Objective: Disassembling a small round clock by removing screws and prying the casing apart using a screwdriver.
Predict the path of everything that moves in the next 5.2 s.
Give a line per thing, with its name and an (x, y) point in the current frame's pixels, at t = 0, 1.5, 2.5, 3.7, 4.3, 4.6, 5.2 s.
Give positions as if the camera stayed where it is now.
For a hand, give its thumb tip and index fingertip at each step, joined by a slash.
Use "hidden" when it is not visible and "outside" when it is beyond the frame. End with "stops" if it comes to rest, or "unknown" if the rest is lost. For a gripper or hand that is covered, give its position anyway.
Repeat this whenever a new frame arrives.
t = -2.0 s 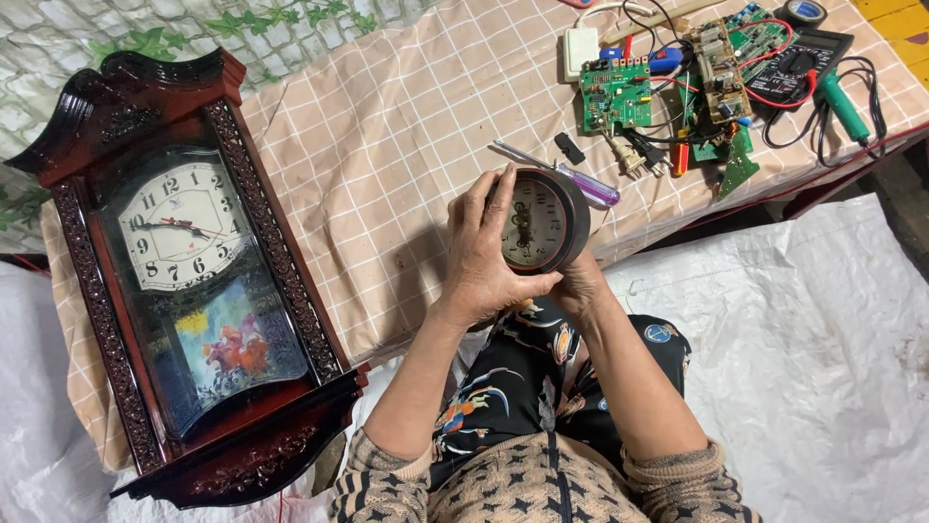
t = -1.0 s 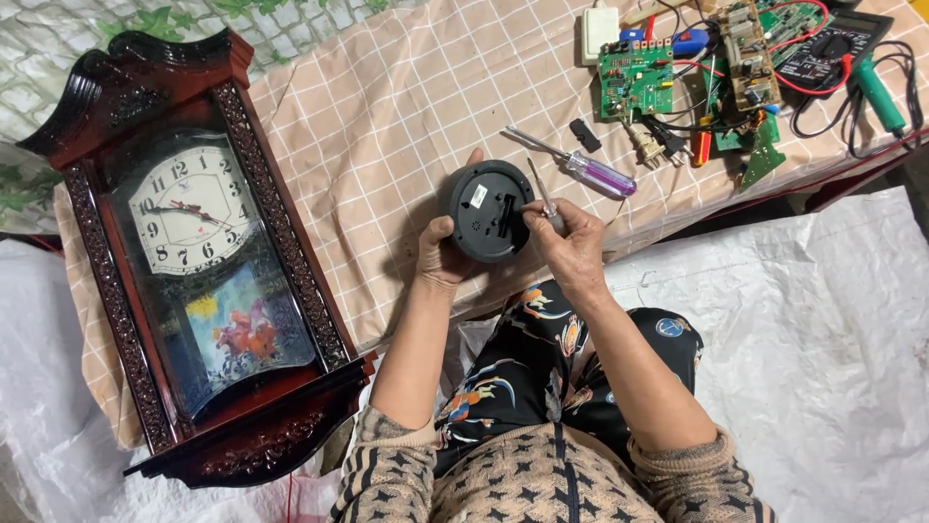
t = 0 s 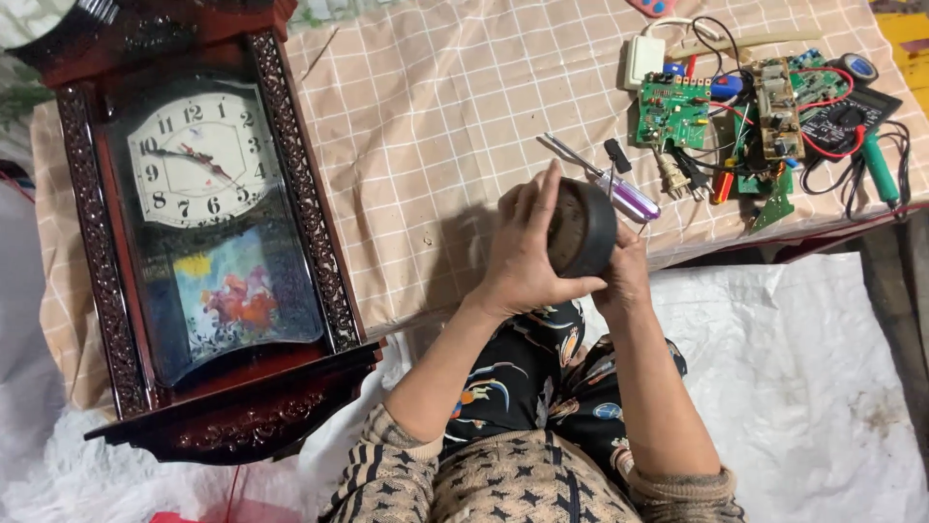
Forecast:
small round black clock: (575, 228) (578, 239) (542, 200) (544, 200) (561, 214) (563, 214) (546, 203)
thin clear-handled tester screwdriver: (611, 192) (603, 186) (600, 270) (584, 292) (572, 282) (568, 279) (562, 261)
left hand: (603, 286)/(558, 163) (598, 289)/(560, 173) (495, 167)/(529, 163) (497, 165)/(529, 164) (534, 177)/(560, 170) (542, 199)/(564, 170) (510, 194)/(538, 167)
right hand: (575, 222)/(582, 216) (576, 211)/(571, 206) (594, 280)/(605, 265) (587, 294)/(583, 288) (579, 296)/(581, 281) (572, 288)/(575, 286) (565, 270)/(572, 272)

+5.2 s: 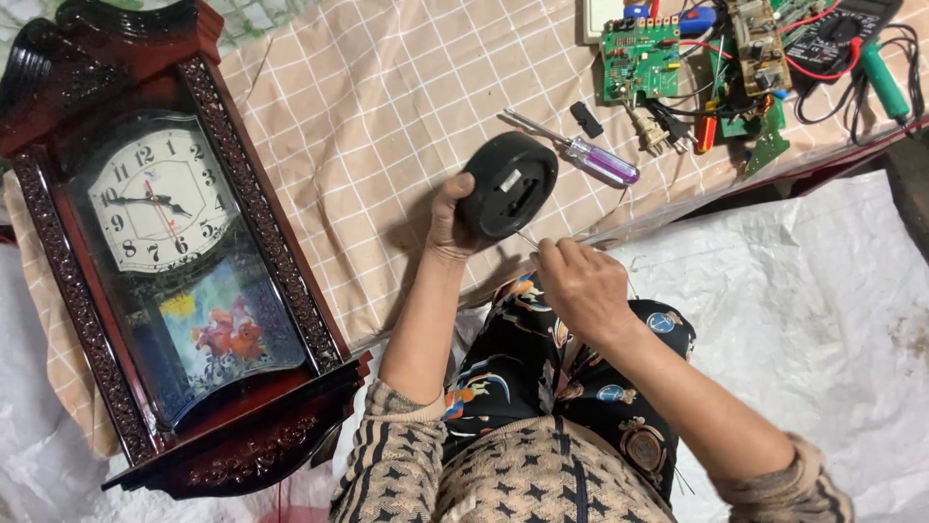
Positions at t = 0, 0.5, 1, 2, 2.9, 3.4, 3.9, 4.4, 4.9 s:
thin clear-handled tester screwdriver: (536, 244) (534, 255) (532, 237) (533, 219) (548, 234) (559, 240) (564, 208) stops
left hand: (468, 183)/(494, 148) (475, 199)/(505, 128) (495, 190)/(506, 114) (482, 164)/(485, 137) (475, 193)/(490, 129) (502, 219)/(509, 130) (509, 199)/(486, 141) (514, 175)/(492, 160) (515, 173)/(493, 158)
right hand: (540, 253)/(547, 254) (537, 247)/(534, 262) (546, 244)/(539, 240) (552, 219)/(546, 218) (573, 236)/(559, 228) (559, 228)/(559, 249) (580, 222)/(568, 210) (576, 208)/(582, 218) (568, 216)/(572, 206)

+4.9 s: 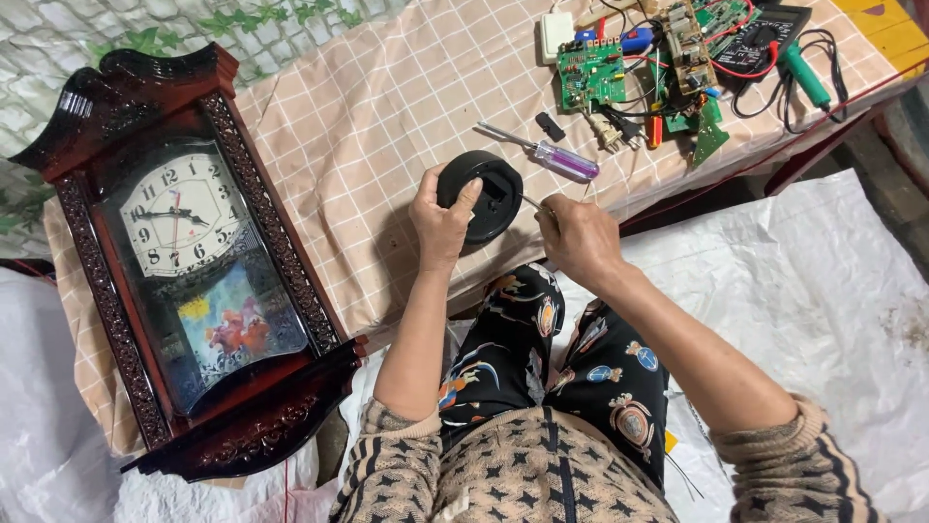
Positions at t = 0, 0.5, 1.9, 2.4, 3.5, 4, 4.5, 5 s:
small round black clock: (482, 196) (479, 202) (483, 210) (486, 211) (542, 208) (556, 207) (553, 195) (543, 203)
thin clear-handled tester screwdriver: (541, 209) (535, 210) (525, 225) (507, 241) (555, 247) (577, 224) (574, 212) (565, 216)
left hand: (485, 179)/(466, 169) (487, 190)/(466, 167) (454, 186)/(472, 154) (464, 188)/(475, 153) (551, 202)/(558, 159) (561, 187)/(577, 150) (563, 178)/(572, 146) (541, 176)/(555, 149)
right hand: (541, 218)/(544, 210) (540, 222)/(543, 219) (535, 239)/(525, 223) (520, 246)/(509, 237) (564, 251)/(551, 247) (578, 235)/(580, 220) (574, 220)/(573, 215) (577, 210)/(568, 236)

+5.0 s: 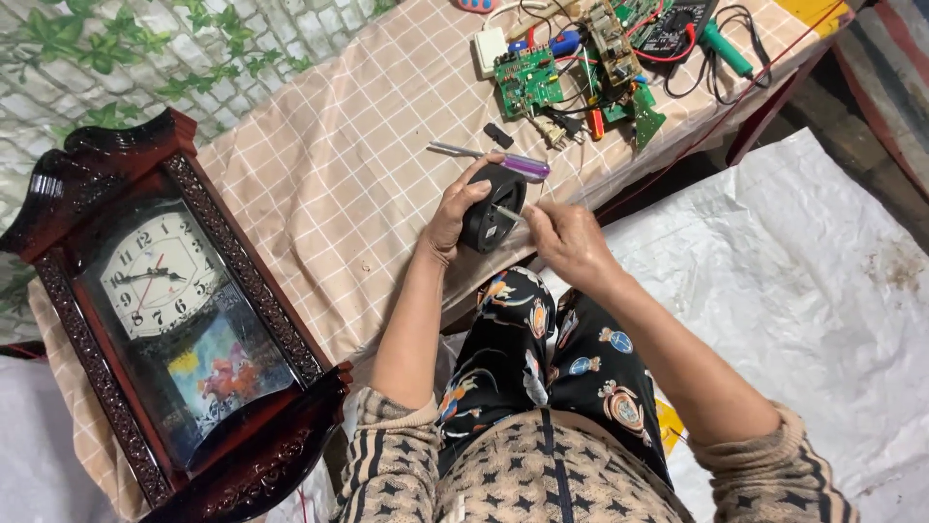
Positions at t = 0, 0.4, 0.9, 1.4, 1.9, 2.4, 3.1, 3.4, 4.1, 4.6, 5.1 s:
small round black clock: (493, 208) (492, 208) (489, 207) (490, 204) (491, 205) (492, 206) (482, 208) (477, 210) stops
thin clear-handled tester screwdriver: (515, 216) (509, 212) (509, 207) (518, 199) (515, 203) (521, 218) (516, 231) (498, 212) (499, 212) (507, 235) (509, 225)
left hand: (485, 184)/(496, 156) (489, 184)/(496, 158) (481, 179)/(492, 156) (480, 175)/(491, 153) (477, 175)/(490, 154) (491, 185)/(501, 156) (480, 192)/(490, 157) (471, 186)/(479, 154) (476, 189)/(485, 162) (475, 199)/(486, 163) (467, 185)/(476, 156)
right hand: (524, 209)/(523, 235) (535, 213)/(528, 216) (529, 213)/(516, 213) (528, 204)/(528, 199) (533, 212)/(527, 203) (529, 226)/(523, 231) (521, 230)/(511, 238) (522, 213)/(504, 205) (529, 221)/(503, 204) (523, 247)/(507, 230) (519, 234)/(502, 226)

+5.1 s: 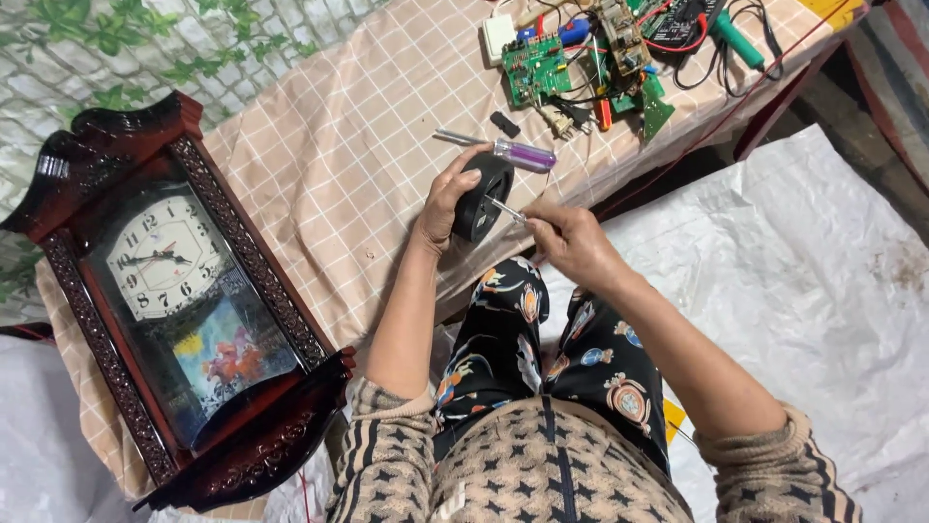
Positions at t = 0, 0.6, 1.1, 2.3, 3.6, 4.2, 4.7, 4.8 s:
small round black clock: (483, 196) (461, 213) (485, 225) (492, 265) (530, 275) (529, 275) (492, 264) (485, 258)
thin clear-handled tester screwdriver: (518, 216) (536, 269) (518, 294) (506, 351) (600, 286) (609, 271) (527, 283) (528, 280)
left hand: (477, 175)/(487, 145) (408, 197)/(440, 160) (437, 207)/(468, 166) (438, 262)/(490, 199) (493, 273)/(517, 214) (505, 248)/(517, 224) (462, 224)/(483, 231) (449, 221)/(472, 223)
right hand: (528, 226)/(511, 217) (549, 279)/(540, 263) (540, 308)/(523, 291) (478, 360)/(481, 352) (572, 268)/(572, 313) (621, 234)/(623, 281) (495, 309)/(505, 260) (492, 299)/(503, 255)

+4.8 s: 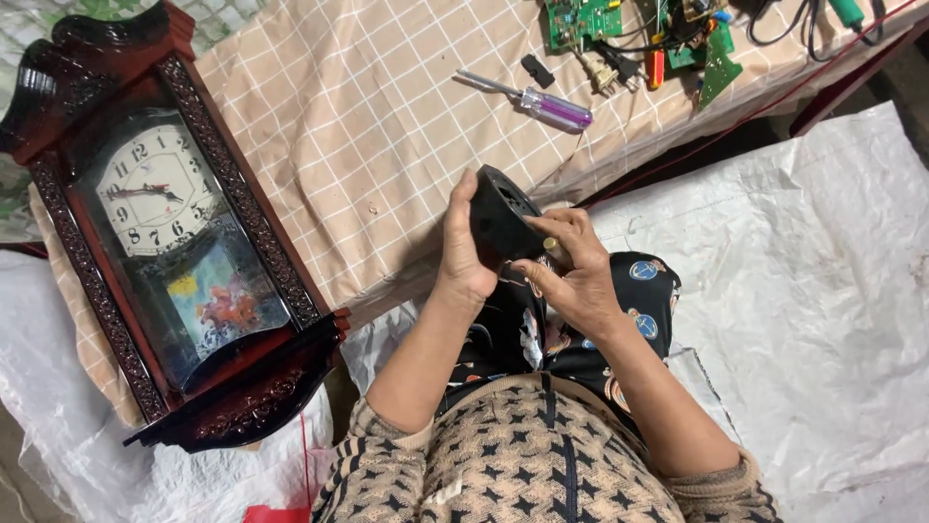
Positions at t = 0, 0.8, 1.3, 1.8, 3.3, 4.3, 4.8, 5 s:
small round black clock: (505, 218) (496, 184) (492, 182) (490, 171) (484, 173) (512, 160) (513, 156) (523, 150)
thin clear-handled tester screwdriver: (550, 247) (561, 198) (558, 188) (539, 217) (529, 203) (562, 202) (576, 160) (575, 192)
left hand: (469, 173)/(493, 176) (458, 157)/(460, 147) (461, 151)/(463, 146) (513, 218)/(465, 118) (484, 196)/(458, 159) (487, 193)/(483, 136) (506, 183)/(494, 116) (498, 190)/(486, 135)
right hand: (509, 264)/(526, 217) (545, 188)/(530, 194) (543, 176)/(540, 196) (544, 160)/(536, 186) (512, 187)/(513, 199) (578, 155)/(553, 176) (554, 153)/(558, 143) (582, 148)/(571, 153)

